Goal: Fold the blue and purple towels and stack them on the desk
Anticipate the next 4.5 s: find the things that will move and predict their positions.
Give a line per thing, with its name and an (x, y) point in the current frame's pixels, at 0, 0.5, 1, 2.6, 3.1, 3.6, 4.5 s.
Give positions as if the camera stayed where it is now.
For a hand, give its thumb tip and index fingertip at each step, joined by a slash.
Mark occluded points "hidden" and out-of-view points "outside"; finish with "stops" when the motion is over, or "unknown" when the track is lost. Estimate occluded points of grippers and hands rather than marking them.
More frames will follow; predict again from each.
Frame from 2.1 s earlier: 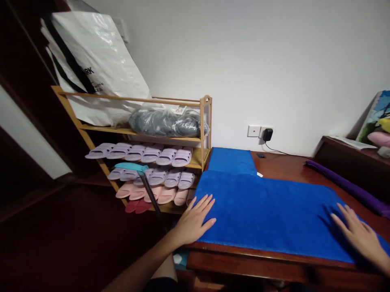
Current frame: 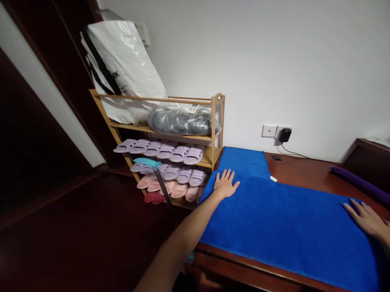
blue towel with white tag: hidden (285, 223) (291, 225) (292, 219) (306, 211) (295, 196) (285, 187)

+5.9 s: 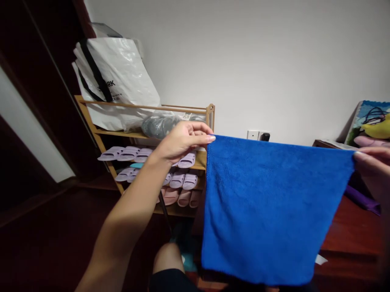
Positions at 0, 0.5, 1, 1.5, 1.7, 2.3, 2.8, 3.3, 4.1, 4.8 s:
blue towel with white tag: (270, 209) (251, 209) (247, 203) (246, 202) (245, 202) (245, 204) (246, 201) (245, 208) (243, 216) (245, 215)
left hand: (217, 140)/(212, 138) (219, 162)/(215, 160) (222, 161)/(218, 161) (220, 163)/(221, 161) (232, 169)/(231, 164) (235, 176)/(232, 170) (238, 218)/(239, 197) (233, 242)/(239, 212) (228, 181)/(229, 176) (225, 177)/(218, 175)
right hand: (346, 159)/(346, 153) (287, 164)/(286, 165) (270, 162)/(271, 166) (263, 163)/(264, 165) (249, 169)/(250, 165) (253, 176)/(254, 171) (258, 194)/(258, 182) (260, 215)/(260, 198) (263, 190)/(265, 188) (261, 183)/(260, 185)

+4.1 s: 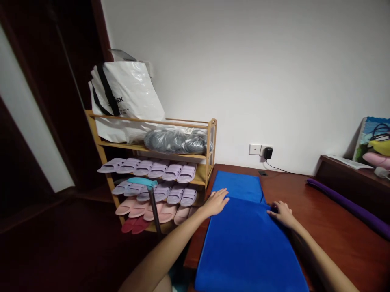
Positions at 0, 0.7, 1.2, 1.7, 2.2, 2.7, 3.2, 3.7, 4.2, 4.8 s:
blue towel with white tag: (246, 243) (248, 242) (245, 245) (244, 242) (246, 247) (251, 247) (256, 228) (253, 203) (253, 192) (241, 204)
left hand: (229, 200)/(230, 194) (226, 195)/(219, 192) (223, 195)/(218, 193) (223, 195)/(218, 195) (224, 198)/(218, 198) (221, 206)/(217, 206) (207, 175)/(203, 173) (209, 155)/(202, 151) (211, 147)/(206, 145) (219, 161)/(216, 162)

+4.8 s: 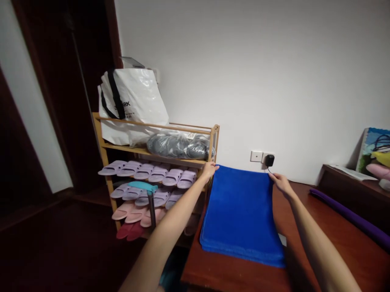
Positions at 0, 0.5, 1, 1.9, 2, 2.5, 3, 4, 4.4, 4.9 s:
blue towel with white tag: (243, 213) (239, 218) (237, 217) (240, 214) (240, 215) (240, 219) (244, 238) (243, 236) (241, 231) (239, 218)
left hand: (221, 167)/(218, 169) (219, 177)/(219, 176) (230, 189)/(228, 183) (232, 243)/(235, 222) (231, 244)/(235, 223) (231, 249)/(235, 228) (229, 275)/(236, 245) (227, 279)/(234, 247) (226, 275)/(234, 249) (226, 279)/(231, 247)
right hand: (268, 173)/(270, 180) (258, 184)/(261, 188) (246, 192)/(248, 187) (252, 238)/(252, 219) (253, 240)/(252, 221) (254, 246)/(254, 226) (241, 211)/(242, 200) (256, 241)/(251, 220) (269, 285)/(262, 248) (257, 277)/(255, 242)

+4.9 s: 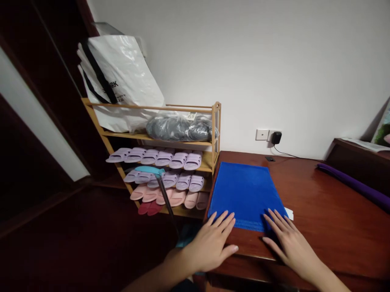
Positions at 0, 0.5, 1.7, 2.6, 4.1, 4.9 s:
blue towel with white tag: (246, 193) (246, 175) (242, 169) (245, 167) stops
folded blue towel: hidden (247, 199) (244, 187) stops
left hand: (237, 244)/(239, 218) (237, 205)/(238, 194) unknown
right hand: (265, 241)/(262, 213) (259, 212)/(262, 193) (262, 199)/(262, 187) (266, 194)/(268, 186) (271, 195)/(274, 188) (311, 201)/(313, 191)

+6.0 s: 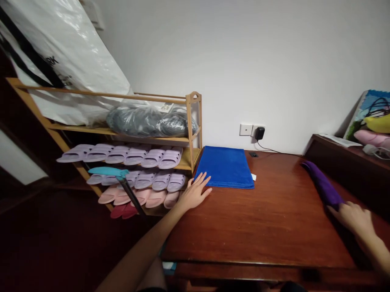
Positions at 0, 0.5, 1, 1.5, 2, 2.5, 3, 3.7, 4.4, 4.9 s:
purple towel: (326, 187) (282, 216) (269, 216) (271, 232) (250, 217) (241, 237) (229, 228) (221, 227) (231, 230) (252, 231)
right hand: (328, 207)/(341, 214) (282, 239)/(274, 222) (305, 211)/(293, 200) (299, 248)/(296, 240) (261, 259)/(263, 235) (253, 250)/(243, 241) (251, 241)/(245, 242) (233, 228)/(233, 207) (257, 215)/(254, 217) (269, 222)/(276, 226)

